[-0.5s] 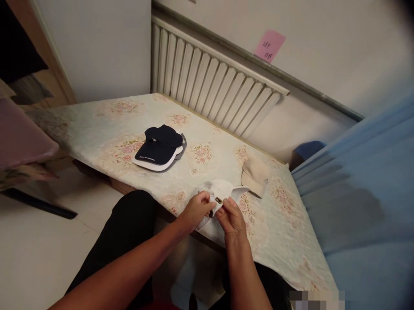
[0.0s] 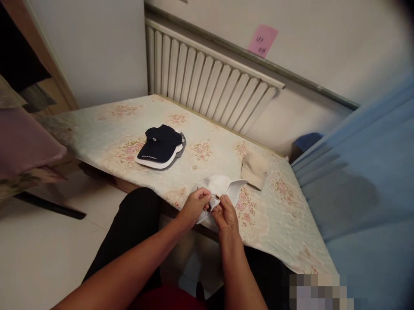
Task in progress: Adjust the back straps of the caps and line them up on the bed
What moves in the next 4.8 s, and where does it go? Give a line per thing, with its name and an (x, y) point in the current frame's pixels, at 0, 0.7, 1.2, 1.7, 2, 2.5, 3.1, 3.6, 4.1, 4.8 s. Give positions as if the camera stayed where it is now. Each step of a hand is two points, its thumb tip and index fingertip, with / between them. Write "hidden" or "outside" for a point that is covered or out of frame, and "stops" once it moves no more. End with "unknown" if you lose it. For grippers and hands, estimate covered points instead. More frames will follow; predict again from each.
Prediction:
left hand: (212, 197)/(211, 199) (211, 203)/(208, 203) (208, 204)/(205, 204) (207, 203)/(205, 203) (206, 205)/(204, 202) (200, 204)/(197, 208) (198, 207)/(197, 208) (198, 206)/(194, 205) (196, 206)/(193, 206) (204, 208)/(194, 189)
right hand: (220, 195)/(221, 192) (217, 197)/(217, 196) (215, 199)/(215, 198) (213, 200)/(214, 199) (212, 199)/(213, 198) (211, 197)/(211, 201) (212, 200)/(211, 195) (207, 197)/(207, 197) (201, 195)/(204, 200) (220, 174)/(221, 176)

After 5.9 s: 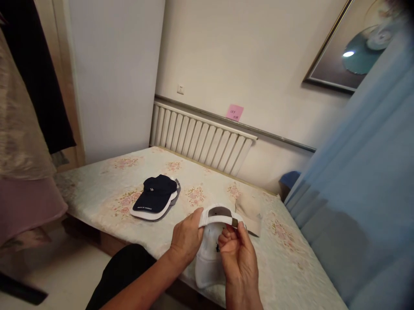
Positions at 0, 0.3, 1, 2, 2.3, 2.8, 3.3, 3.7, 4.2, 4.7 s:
white baseball cap with navy logo: (214, 241) (214, 240) (218, 239) (229, 246) (230, 237) (216, 229) (215, 228) (218, 230) stops
left hand: (198, 225)/(204, 209) (200, 222)/(207, 206) (205, 224)/(213, 208) (207, 224)/(208, 222) (210, 226)/(210, 224) (200, 222)/(200, 222) (196, 222)/(197, 216) (197, 221)/(198, 212) (198, 219)/(199, 211) (197, 217)/(199, 211)
right hand: (238, 221)/(238, 223) (239, 223)/(238, 224) (243, 223)/(239, 224) (244, 222)/(237, 227) (237, 214)/(233, 227) (214, 208)/(214, 222) (209, 206)/(206, 215) (198, 226)/(195, 220) unknown

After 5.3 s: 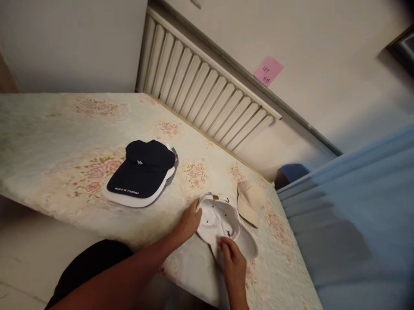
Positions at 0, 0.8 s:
right hand: (225, 244)/(222, 240) (258, 252)/(259, 264)

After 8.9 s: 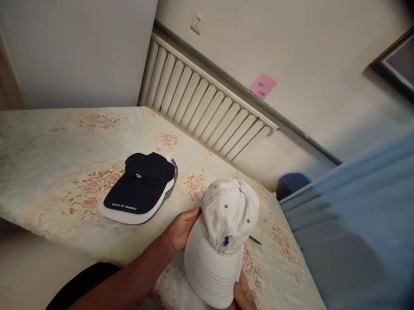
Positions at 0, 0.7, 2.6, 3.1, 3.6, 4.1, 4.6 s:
white baseball cap with navy logo: (222, 236) (219, 251) (218, 236) (206, 228) (203, 230) (199, 232) (202, 229)
left hand: (203, 209)/(215, 212) (211, 221)/(224, 226) (203, 203)/(210, 198) (198, 199)/(202, 198) unknown

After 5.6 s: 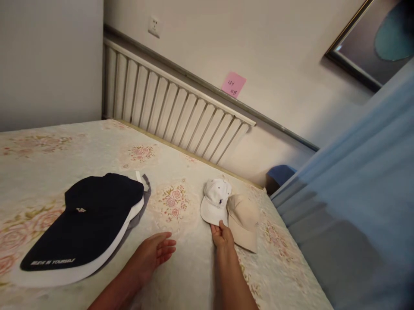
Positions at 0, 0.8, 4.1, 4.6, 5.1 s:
white baseball cap with navy logo: hidden (215, 207) (207, 217) stops
left hand: (169, 233)/(171, 235) (173, 236)/(173, 238) (174, 246)/(172, 248) stops

